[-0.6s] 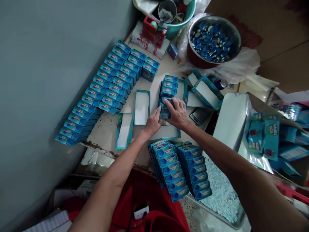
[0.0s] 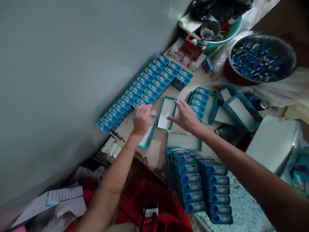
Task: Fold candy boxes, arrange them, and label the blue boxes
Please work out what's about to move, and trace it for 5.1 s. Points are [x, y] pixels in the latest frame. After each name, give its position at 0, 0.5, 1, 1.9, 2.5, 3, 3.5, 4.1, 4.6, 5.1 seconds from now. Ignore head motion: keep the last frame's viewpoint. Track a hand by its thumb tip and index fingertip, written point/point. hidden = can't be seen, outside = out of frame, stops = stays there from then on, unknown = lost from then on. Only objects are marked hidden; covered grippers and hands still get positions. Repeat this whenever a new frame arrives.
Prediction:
bunch of blue candy boxes: [144, 100] [144, 100] [144, 103] [172, 104] [174, 102] stops
bunch of blue candy boxes: [155, 88] [155, 88] [155, 88] [155, 88] [155, 88] [155, 88] [163, 129] [172, 122] stops
left hand: [151, 111]/[154, 105] [127, 113]/[129, 107] [135, 135]/[139, 134] [159, 128]/[161, 130] [158, 130]/[161, 127] [142, 130]/[142, 126] [153, 133]/[157, 129] [171, 131]/[168, 122] [168, 121]/[164, 116] [142, 126]/[140, 121]
right hand: [166, 117]/[174, 101] [137, 115]/[138, 102] [141, 110]/[142, 93] [173, 113]/[168, 96] [145, 96]/[154, 79] [149, 96]/[151, 77] [162, 135]/[156, 122] [172, 128]/[165, 122] [165, 127]/[166, 110] [160, 78]/[171, 65]

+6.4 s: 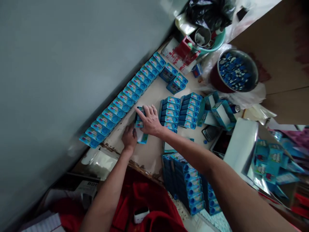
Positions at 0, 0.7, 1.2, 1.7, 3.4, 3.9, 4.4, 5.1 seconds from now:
bunch of blue candy boxes: [141, 119] [146, 114] stops
bunch of blue candy boxes: [93, 135] [93, 135] [93, 141] [100, 159] [141, 136] stops
bunch of blue candy boxes: [107, 120] [107, 120] [107, 120] [107, 120] [107, 120] [114, 118] [150, 148] [229, 140]
teal display tray with white inside: [178, 147] [178, 147] [178, 147] [178, 147] [178, 147] [178, 147] [178, 147] [188, 144]
left hand: [133, 130]/[133, 122] [86, 159]/[86, 151] [92, 129]/[95, 125] [94, 148]/[98, 142] [118, 122]/[118, 116] [111, 106]/[111, 106] unknown
right hand: [140, 127]/[135, 108] [122, 151]/[122, 143] [90, 148]/[99, 130] [101, 169]/[97, 144] [130, 144]/[135, 125] [107, 127]/[113, 107] [143, 159]/[152, 127] [228, 143]/[248, 135]

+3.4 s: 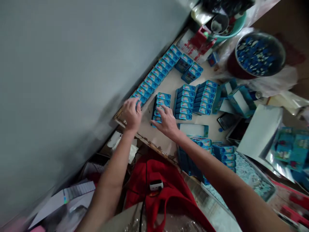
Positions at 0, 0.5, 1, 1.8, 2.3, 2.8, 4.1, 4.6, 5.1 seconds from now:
bunch of blue candy boxes: [136, 101] [137, 103] [171, 119] [246, 122] [216, 121] [215, 125] [220, 123] stops
bunch of blue candy boxes: [147, 88] [147, 88] [147, 88] [147, 88] [147, 88] [147, 88] [145, 86] [238, 108] [212, 126]
teal display tray with white inside: [194, 130] [194, 130] [194, 130] [201, 129] [206, 128] [212, 125] [212, 125] [214, 126] [217, 126]
left hand: [143, 103]/[141, 100] [134, 93]/[134, 94] unknown
right hand: [150, 123]/[154, 108] [131, 110]/[136, 94] [164, 127]/[171, 102] [242, 124]/[266, 117] [214, 124]/[227, 114] [214, 126]/[228, 117] [140, 91]/[145, 76] [228, 116]/[251, 93] [213, 129]/[221, 116]

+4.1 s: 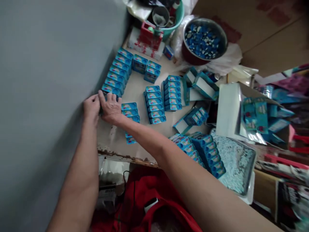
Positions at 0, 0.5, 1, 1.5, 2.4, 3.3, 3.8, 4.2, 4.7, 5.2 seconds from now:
bunch of blue candy boxes: [173, 101] [173, 101] [173, 101] [173, 101] [173, 101] [174, 102] [176, 111] [181, 130] stops
bunch of blue candy boxes: [154, 95] [154, 95] [154, 95] [154, 95] [154, 95] [154, 95] [156, 101] [156, 120] [150, 123] [150, 123]
bunch of blue candy boxes: [157, 114] [157, 114] [157, 114] [157, 114] [157, 114] [157, 114] [160, 121] [159, 140] [156, 142] [156, 142]
bunch of blue candy boxes: [130, 111] [130, 111] [130, 111] [130, 111] [130, 111] [130, 111] [130, 111] [130, 111] [130, 126] [128, 143]
bunch of blue candy boxes: [132, 135] [132, 135] [132, 135] [132, 135] [132, 135] [132, 135] [134, 138] [135, 140] [137, 143] [141, 156]
bunch of blue candy boxes: [197, 116] [197, 116] [197, 116] [207, 106] stops
bunch of blue candy boxes: [107, 103] [206, 105] [192, 122] [200, 119] [201, 118] hidden hidden [200, 118] stops
teal display tray with blue boxes: [173, 84] [173, 84] [173, 84] [173, 84] [173, 84] [173, 85] [171, 97] [175, 118] stops
teal display tray with white inside: [189, 121] [192, 120] [195, 120] [203, 115] [205, 112] stops
teal display tray with white inside: [155, 105] [155, 105] [155, 105] [155, 105] [155, 105] [155, 105] [158, 113] [157, 131] [153, 133] [153, 133]
teal display tray with white inside: [131, 122] [131, 122] [131, 122] [131, 122] [131, 122] [131, 122] [131, 122] [131, 122] [134, 135] [135, 149]
teal display tray with white inside: [185, 90] [185, 90] [185, 90] [185, 90] [185, 90] [185, 90] [185, 90] [185, 90] [183, 90] [172, 92]
left hand: [99, 96]/[102, 95] [167, 128]/[165, 126] [182, 128]/[184, 122] [185, 125]/[187, 117] [180, 121]/[178, 115] [150, 102]/[141, 91] [164, 100]/[160, 94] [163, 116]/[157, 112] [142, 117]/[136, 120] [122, 100]/[120, 98]
right hand: [102, 112]/[102, 94] [197, 117]/[210, 87] [191, 126]/[195, 110] [197, 126]/[203, 111] [198, 129]/[200, 113] [170, 82]/[172, 75] [169, 95]/[167, 85] [168, 111]/[167, 111] [179, 95]/[180, 96] [166, 87]/[165, 85]

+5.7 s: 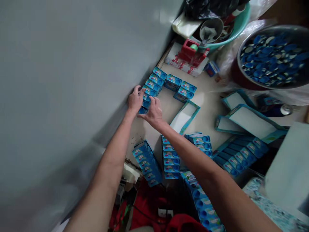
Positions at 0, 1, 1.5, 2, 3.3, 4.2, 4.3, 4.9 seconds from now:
bunch of blue candy boxes: [146, 102] [194, 111] [192, 109] [190, 104] [202, 99] stops
bunch of blue candy boxes: [182, 90] [182, 90] [182, 90] [182, 90] [182, 90] [182, 123] [182, 125] [187, 120]
teal display tray with white inside: [184, 119] [182, 123] [182, 122] [185, 121] [189, 118] [189, 118] [189, 118] [190, 114]
left hand: [143, 90]/[141, 88] [175, 116]/[174, 109] [175, 115]/[179, 107] [174, 122]/[177, 114] [146, 103]/[146, 97] [164, 120]/[164, 120] [171, 124]/[172, 123] [178, 130]/[185, 117]
right hand: [139, 113]/[149, 97] [188, 120]/[206, 100] [189, 117]/[203, 97] [183, 117]/[194, 94] [166, 94]/[172, 72] [179, 130]/[186, 109] [181, 132]/[187, 114] [186, 128]/[187, 114]

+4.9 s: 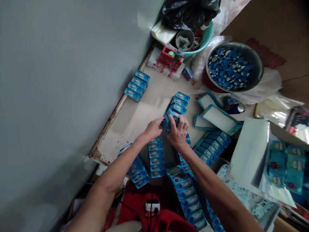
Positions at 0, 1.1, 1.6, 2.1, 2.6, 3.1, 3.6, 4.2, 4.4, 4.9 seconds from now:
bunch of blue candy boxes: [170, 121] [173, 115] [178, 110] stops
teal display tray with white inside: [171, 116] [177, 109] [180, 102] stops
left hand: [162, 131]/[168, 118] [174, 105]/[171, 101] [176, 102]/[171, 97] [224, 131]/[222, 123] outside outside outside outside outside outside
right hand: [169, 128]/[169, 116] [167, 121]/[172, 105] [202, 156]/[203, 143] [270, 211]/[259, 202] [304, 175]/[301, 170] [297, 177]/[306, 175] outside outside outside outside

